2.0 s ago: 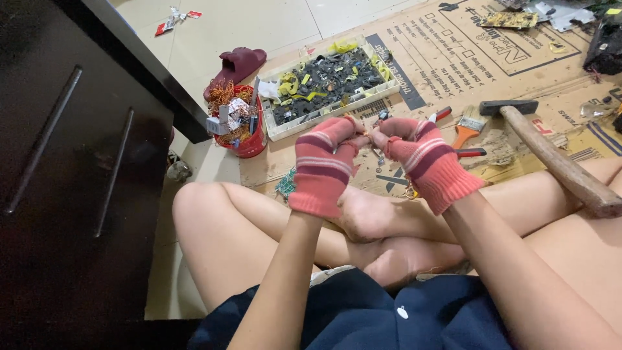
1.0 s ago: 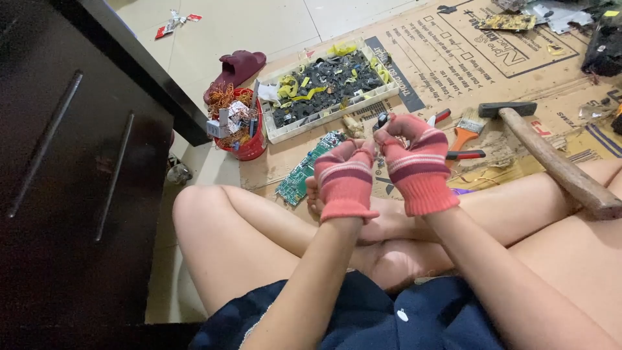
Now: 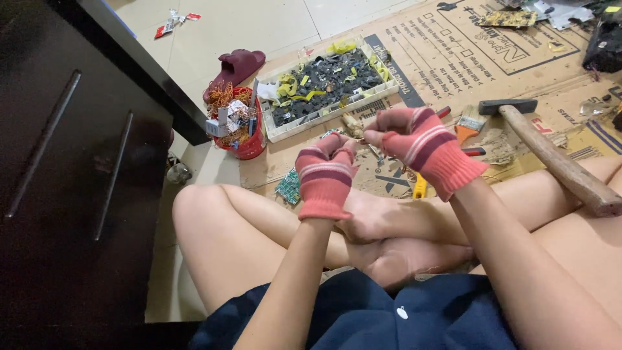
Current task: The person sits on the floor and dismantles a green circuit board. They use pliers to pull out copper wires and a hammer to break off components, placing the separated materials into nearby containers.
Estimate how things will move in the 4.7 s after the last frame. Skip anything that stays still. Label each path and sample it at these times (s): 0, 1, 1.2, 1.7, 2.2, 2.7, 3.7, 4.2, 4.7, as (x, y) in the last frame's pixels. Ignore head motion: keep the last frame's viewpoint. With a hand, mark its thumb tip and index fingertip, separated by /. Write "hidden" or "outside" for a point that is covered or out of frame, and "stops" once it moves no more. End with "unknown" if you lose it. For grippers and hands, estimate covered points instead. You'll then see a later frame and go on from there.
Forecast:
tangled copper wire: (362, 142) hidden hidden (361, 158) (340, 150) (333, 136) (379, 88) (408, 105) (381, 135)
left hand: (351, 147)/(353, 139) (362, 160)/(366, 153) (360, 154)/(363, 146) (343, 150)/(343, 142) (346, 144)/(343, 135) (304, 133)/(301, 127) (389, 177)/(374, 166) (332, 149)/(336, 155) (299, 144)/(295, 147)
right hand: (370, 136)/(367, 129) (390, 169)/(386, 172) (392, 168)/(391, 171) (371, 166)/(362, 161) (360, 156)/(353, 147) (327, 173)/(327, 140) (400, 44)/(389, 57) (410, 91)/(405, 101) (375, 149)/(367, 139)

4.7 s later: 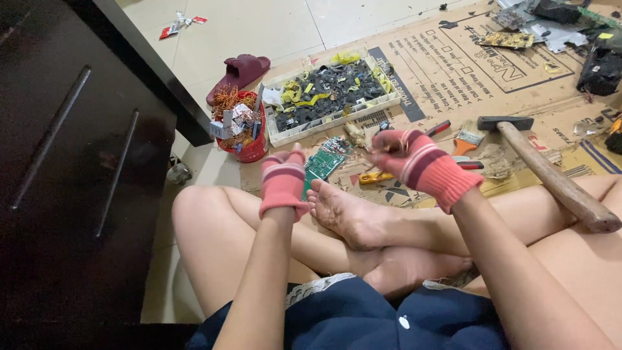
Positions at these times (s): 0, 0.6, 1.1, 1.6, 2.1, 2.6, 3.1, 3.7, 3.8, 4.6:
tangled copper wire: (381, 145) (414, 123) (391, 139) (367, 142) (395, 124) (383, 148) (382, 148) (371, 153) (375, 144) (411, 144)
left hand: (300, 150)/(296, 153) (373, 175)/(380, 177) (357, 179)/(364, 171) (308, 136)/(308, 130) (377, 128)/(374, 131) (365, 171)/(373, 164) (311, 161)/(320, 161) (362, 139)/(360, 139) (363, 133)/(362, 135) (407, 176)/(416, 167)
right hand: (375, 158)/(367, 148) (423, 99)/(430, 92) (392, 116)/(384, 120) (368, 147)/(365, 137) (404, 107)/(405, 116) (383, 134)/(377, 141) (372, 161)/(374, 147) (375, 159)/(373, 151) (380, 153)/(374, 149) (419, 122)/(414, 135)

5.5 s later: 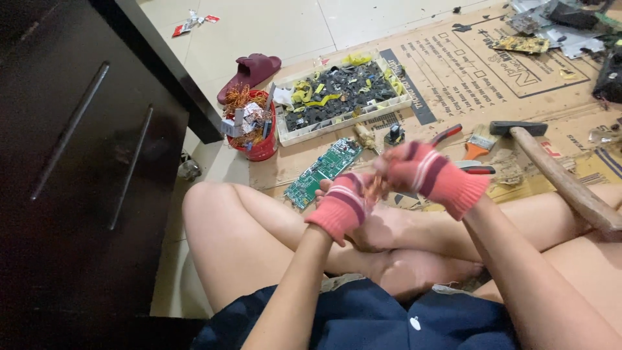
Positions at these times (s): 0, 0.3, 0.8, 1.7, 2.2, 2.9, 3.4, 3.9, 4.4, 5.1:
tangled copper wire: (377, 183) (369, 214) (373, 167) (374, 174) (375, 179) (374, 184) (349, 186) (368, 182) (351, 181) (246, 114)
left hand: (361, 181)/(371, 175) (347, 185)/(357, 179) (361, 174)/(373, 170) (380, 192)/(381, 188) (359, 183)/(359, 176) (374, 157)/(370, 160) (359, 167)/(359, 165) (366, 167)/(358, 167) (349, 166)/(342, 165) (240, 77)/(227, 68)
right hand: (381, 170)/(380, 170) (384, 191)/(379, 185) (376, 163)/(376, 154) (359, 145)/(359, 163) (382, 145)/(381, 163) (373, 157)/(364, 172) (346, 175)/(347, 170) (367, 180)/(363, 171) (357, 171)/(359, 156) (373, 164)/(371, 167)

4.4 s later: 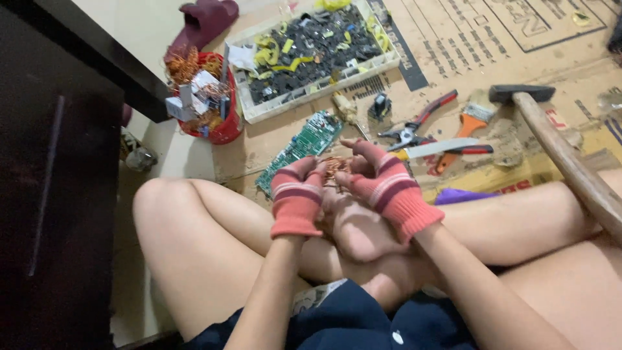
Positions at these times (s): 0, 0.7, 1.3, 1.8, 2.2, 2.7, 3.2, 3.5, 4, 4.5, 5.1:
tangled copper wire: (335, 171) (203, 87) (213, 85) stops
green circuit board: (299, 152) (299, 152) (299, 152) (306, 149) (306, 151) (311, 152) (288, 146) (273, 155) (283, 121) (259, 119) (246, 124)
hammer with wooden handle: (566, 156) (566, 156) (566, 156) (566, 156) (566, 156) (566, 156) (566, 156) (566, 156) (566, 156) (567, 168) (384, 157)
knife with yellow handle: (416, 152) (416, 152) (416, 152) (420, 153) (433, 146) (429, 158) (418, 154) stops
left hand: (331, 162)/(323, 157) (184, 42)/(164, 30) (227, 76)/(208, 61) (312, 167)/(291, 148) (316, 168)/(296, 147) (318, 170)/(301, 148) (296, 146)/(281, 121) (291, 137)/(275, 109) (316, 109)/(295, 93) (250, 93)/(250, 91) (229, 109)/(238, 103)
right hand: (341, 173)/(342, 151) (360, 155)/(358, 154) (372, 147)/(366, 152) (364, 163)/(370, 151) (371, 164)/(377, 162) (376, 162)/(383, 160) (328, 175)/(325, 127) (300, 173)/(297, 127) (282, 167)/(293, 136) (503, 135)/(542, 137) (360, 146)/(353, 108)

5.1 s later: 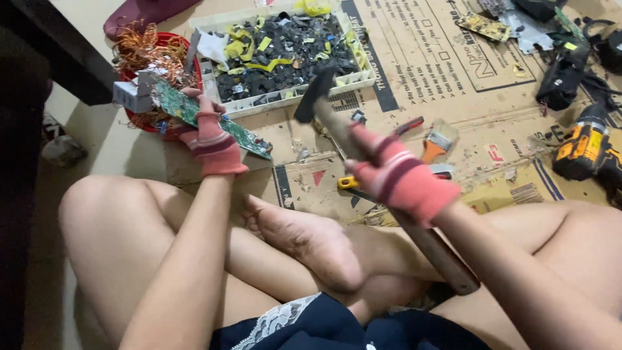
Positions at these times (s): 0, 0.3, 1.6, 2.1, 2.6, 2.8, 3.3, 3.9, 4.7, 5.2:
green circuit board: (207, 117) (214, 119) (223, 112) (227, 117) (244, 95) (236, 101) (216, 98) (246, 93) (219, 74) (205, 76)
hammer with wooden handle: (384, 180) (333, 171) (336, 175) (336, 172) (353, 172) (357, 185) (356, 191) (375, 210) (349, 140) (320, 128)
left hand: (188, 96)/(199, 90) (182, 98)/(195, 90) (230, 77)/(219, 82) (206, 110)/(208, 89) (261, 87)/(223, 71) (237, 88)/(222, 59) (188, 35)/(198, 46) (247, 73)/(245, 50) (202, 53)/(196, 28) (193, 62)/(191, 42)
right hand: (354, 163)/(347, 121) (317, 160)/(278, 116) (331, 160)/(295, 121) (315, 169)/(307, 164) (326, 164)/(306, 151) (338, 179)/(318, 150) (336, 186)/(335, 172) (350, 196)/(345, 179) (323, 142)/(319, 122) (301, 135)/(308, 136)

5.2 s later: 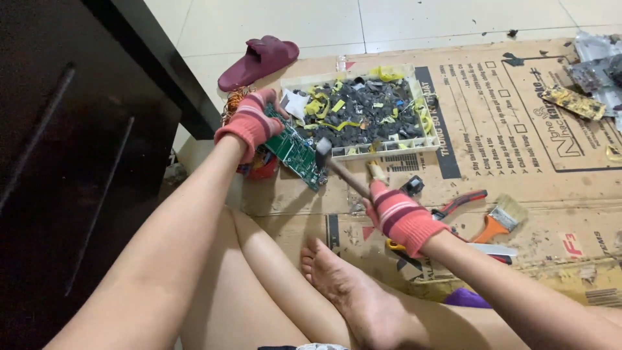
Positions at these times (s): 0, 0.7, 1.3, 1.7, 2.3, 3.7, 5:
green circuit board: (290, 146) (298, 152) (299, 153) (301, 153) (296, 154) (303, 152) (324, 144)
hammer with wooden handle: (386, 204) (398, 169) (399, 220) (401, 207) (399, 167) (393, 188) (418, 219)
left hand: (282, 129)/(284, 114) (284, 134)/(293, 114) (282, 136)/(293, 119) (284, 133)/(292, 123) (282, 136)/(288, 121) (287, 136)/(294, 126) (320, 96)/(321, 98)
right hand: (366, 201)/(373, 201) (371, 178)/(382, 173) (374, 214)/(383, 212) (376, 204)/(381, 207) (381, 172)/(390, 166) (375, 187)/(384, 181) (396, 224)/(409, 220)

